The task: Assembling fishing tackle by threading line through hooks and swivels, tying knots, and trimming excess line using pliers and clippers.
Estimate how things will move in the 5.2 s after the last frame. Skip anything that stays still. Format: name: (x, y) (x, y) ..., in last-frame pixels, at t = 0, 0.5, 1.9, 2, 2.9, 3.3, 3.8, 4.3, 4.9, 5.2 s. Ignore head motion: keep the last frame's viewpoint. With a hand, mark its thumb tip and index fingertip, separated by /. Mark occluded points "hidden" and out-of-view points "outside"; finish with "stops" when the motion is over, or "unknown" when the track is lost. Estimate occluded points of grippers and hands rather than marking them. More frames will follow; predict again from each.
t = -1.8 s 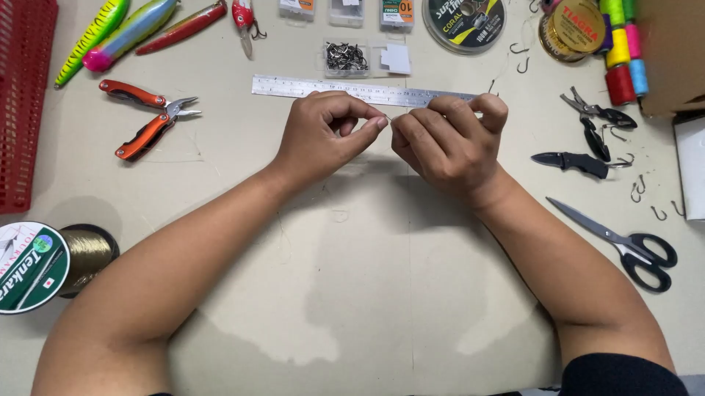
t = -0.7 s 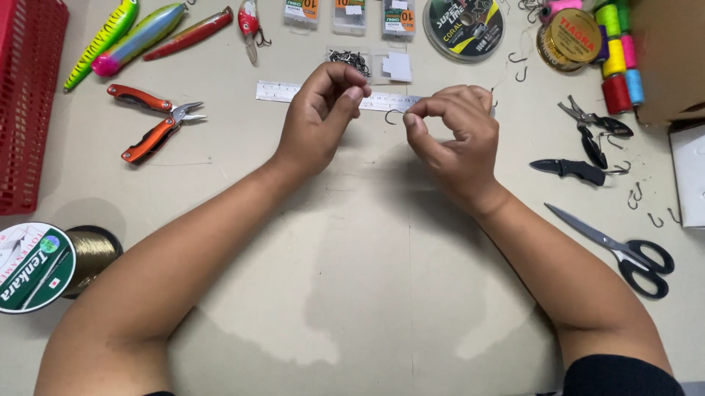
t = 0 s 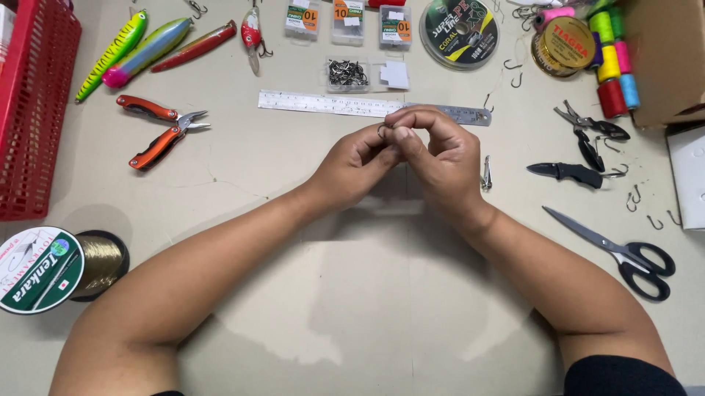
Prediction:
small dark fishing hook: (383, 130) (374, 143) (387, 134) (387, 135) (379, 140) (376, 136) (371, 144) (380, 137) (374, 144) (376, 149)
orange-handled pliers: (170, 126) (170, 126) (170, 126) (170, 126) (170, 126) (170, 126) (170, 126) (170, 126) (188, 129) (195, 130)
thin knotted fishing line: (245, 189) (244, 189) (215, 179) (215, 180) (213, 180) (222, 180) (226, 181) (345, 182) (317, 200) (303, 201)
left hand: (406, 144)/(415, 151) (396, 152)/(393, 168) (382, 127)/(386, 134) (381, 127)/(385, 134) (379, 126)/(379, 132) (376, 121)/(375, 126) (374, 122)/(377, 132) (339, 83)/(347, 81) (192, 124)/(193, 107) (186, 134)/(174, 128)
right hand: (400, 129)/(397, 130) (389, 141)/(389, 142) (398, 132)/(397, 133) (395, 133)/(393, 135) (395, 134)/(390, 138) (388, 135)/(384, 132) (385, 144)/(381, 143) (398, 136)/(397, 138) (389, 145)/(390, 145) (391, 149)/(392, 148)

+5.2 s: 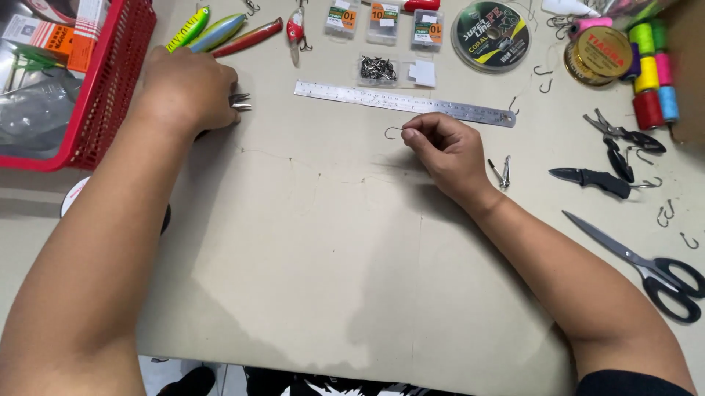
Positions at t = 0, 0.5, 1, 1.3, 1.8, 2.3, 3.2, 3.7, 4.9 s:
small dark fishing hook: (392, 132) (394, 130) (396, 124) (404, 116) (408, 111) (404, 123) (399, 128) (395, 119) (389, 112)
orange-handled pliers: (235, 103) (214, 93) (211, 13) (343, 56) (370, 103) (365, 112) stops
thin knotted fishing line: (321, 175) (322, 174) (321, 174) (347, 162) (374, 161) (374, 158) (373, 161) (372, 164) (378, 166)
left hand: (227, 108)/(218, 103) (221, 87)/(211, 82) outside (328, 16)/(368, 10) (377, 103)/(393, 105) (376, 125)/(391, 105) (377, 130)/(389, 114) (377, 134)/(380, 114) (374, 125)/(370, 110)
right hand: (406, 133)/(407, 133) (408, 131)/(409, 131) (413, 123)/(410, 120) (421, 116)/(418, 114) (425, 110)/(422, 108) (419, 121)/(417, 118) (413, 123)/(410, 121) (411, 113)/(410, 109) (421, 114)/(407, 111)

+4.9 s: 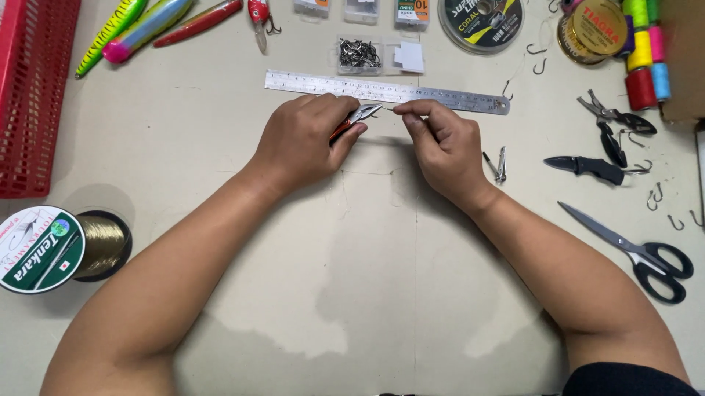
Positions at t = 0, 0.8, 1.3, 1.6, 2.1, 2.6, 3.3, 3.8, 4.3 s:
small dark fishing hook: (378, 111) (401, 118) (394, 120) (389, 123) (381, 134) (376, 126) (377, 139) stops
orange-handled pliers: (354, 119) (355, 122) (346, 128) (304, 87) stops
thin knotted fishing line: (369, 173) (375, 172) (375, 167) (380, 179) (378, 191) (377, 185) stops
left hand: (362, 128)/(356, 110) (362, 133)/(359, 109) (354, 140)/(355, 114) (377, 145)/(378, 121) (374, 143)/(373, 139) (364, 133)/(361, 131) (369, 142)/(354, 153) stops
right hand: (415, 113)/(399, 109) (420, 105)/(405, 100) (416, 109)/(402, 107) (409, 119)/(397, 114) (402, 122)/(391, 117) (395, 124)/(392, 121) (396, 134)/(412, 163) (401, 133)/(413, 166) (401, 130)/(414, 163)

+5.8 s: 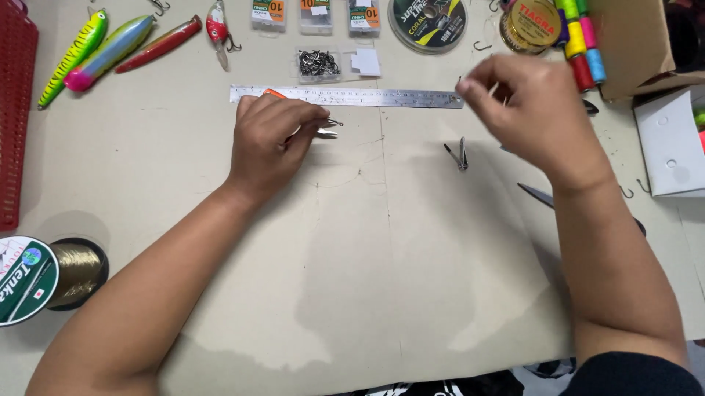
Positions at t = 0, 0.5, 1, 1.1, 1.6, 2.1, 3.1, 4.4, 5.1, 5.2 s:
small dark fishing hook: (335, 122) (335, 131) (337, 143) (337, 143) (338, 148) (338, 148) (338, 149) (339, 147) stops
metal nail clippers: (459, 156) (446, 122) (360, 115) (358, 121) (354, 132) (354, 135) (356, 140) (463, 110) (485, 141) (485, 141)
thin knotted fishing line: (359, 173) (350, 175) (320, 184) (317, 185) (312, 189) (312, 190) (310, 190) (340, 178) stops
left hand: (316, 116)/(323, 118) (317, 121)/(326, 120) (324, 131)/(328, 131) (322, 131)/(326, 129) (323, 135)/(331, 131) (324, 138)/(330, 136) (325, 140)/(332, 138) (329, 140)/(330, 139) (321, 142)/(324, 140) (320, 140)/(325, 138)
right hand: (464, 86)/(468, 90) (445, 138)/(444, 101) (370, 129)/(367, 87) (366, 137)/(364, 93) (365, 143)/(360, 104) (364, 147)/(359, 110) (364, 147)/(362, 126) (463, 122)/(471, 124) (374, 153)/(370, 136) (357, 162)/(348, 145)

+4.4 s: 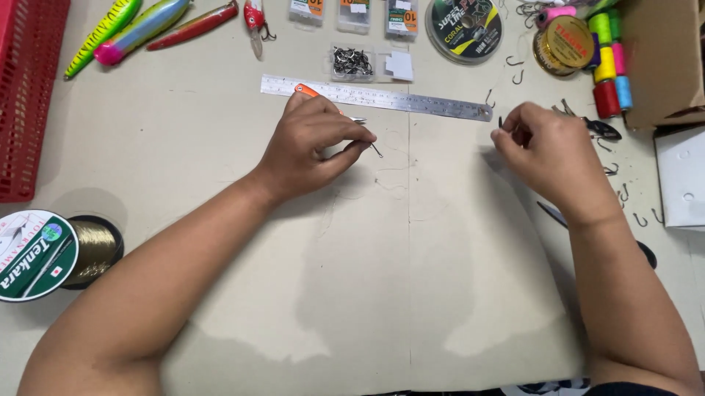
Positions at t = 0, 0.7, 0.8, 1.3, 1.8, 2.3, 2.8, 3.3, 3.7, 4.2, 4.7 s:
small dark fishing hook: (376, 150) (375, 147) (374, 147) (380, 145) (402, 114) (482, 102) (487, 167) (479, 169) (479, 168) (464, 161) (464, 161)
metal nail clippers: (501, 124) (519, 158) (519, 158) (519, 158) (519, 158) (519, 158) (519, 158) (519, 158) (519, 158) (519, 158) (509, 147)
thin knotted fishing line: (376, 181) (379, 185) (379, 185) (386, 196) (387, 196) (421, 204) (405, 182) (425, 191) (415, 186) (410, 186) (403, 180)
left hand: (368, 142)/(370, 141) (360, 143)/(365, 142) (360, 141)/(367, 140) (364, 135)/(371, 137) (384, 129)/(377, 107) (402, 216)/(407, 197) (355, 209)/(351, 196) (421, 187)/(404, 185) (396, 186)/(399, 181) (394, 174)/(397, 172) (392, 169)/(395, 172)
right hand: (500, 137)/(506, 140) (417, 160)/(414, 143) (397, 167)/(388, 149) (409, 144)/(402, 134) (406, 131)/(404, 123) (472, 121)/(469, 113) (489, 176)/(485, 169) (482, 176)/(479, 175) (484, 173)/(482, 163) (571, 150)/(566, 136) (512, 155)/(513, 145)

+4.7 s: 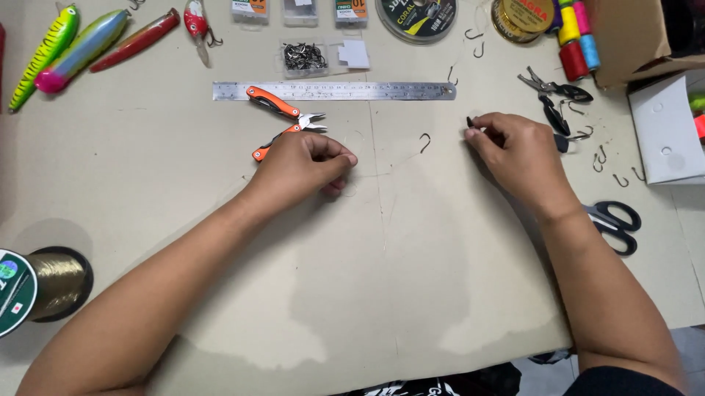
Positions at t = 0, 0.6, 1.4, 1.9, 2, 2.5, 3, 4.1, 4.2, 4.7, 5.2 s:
metal nail clippers: (470, 123) (397, 84) (368, 124) (365, 123) (365, 124) (365, 127) (366, 128) (365, 132) (365, 133) (366, 131) (372, 128)
thin knotted fishing line: (361, 172) (347, 143) (344, 136) (343, 137) (343, 138) (344, 136) (344, 134) (343, 138) (343, 139) (344, 138) (334, 132)
left hand: (348, 162)/(354, 164) (340, 138)/(343, 140) (337, 142)/(338, 134) (338, 142)/(340, 135) (337, 142)/(339, 136) (334, 140)/(339, 132) (336, 139)/(343, 129) (336, 140)/(340, 135) (336, 140)/(340, 135) (336, 141)/(341, 136) (329, 136)/(329, 131)
right hand: (474, 131)/(476, 121) (395, 97)/(407, 53) (366, 139)/(384, 111) (362, 140)/(380, 112) (362, 139)/(380, 112) (363, 142)/(381, 115) (362, 145)/(383, 117) (362, 149)/(378, 125) (361, 149)/(376, 126) (361, 148)/(376, 121) (369, 143)/(384, 113)

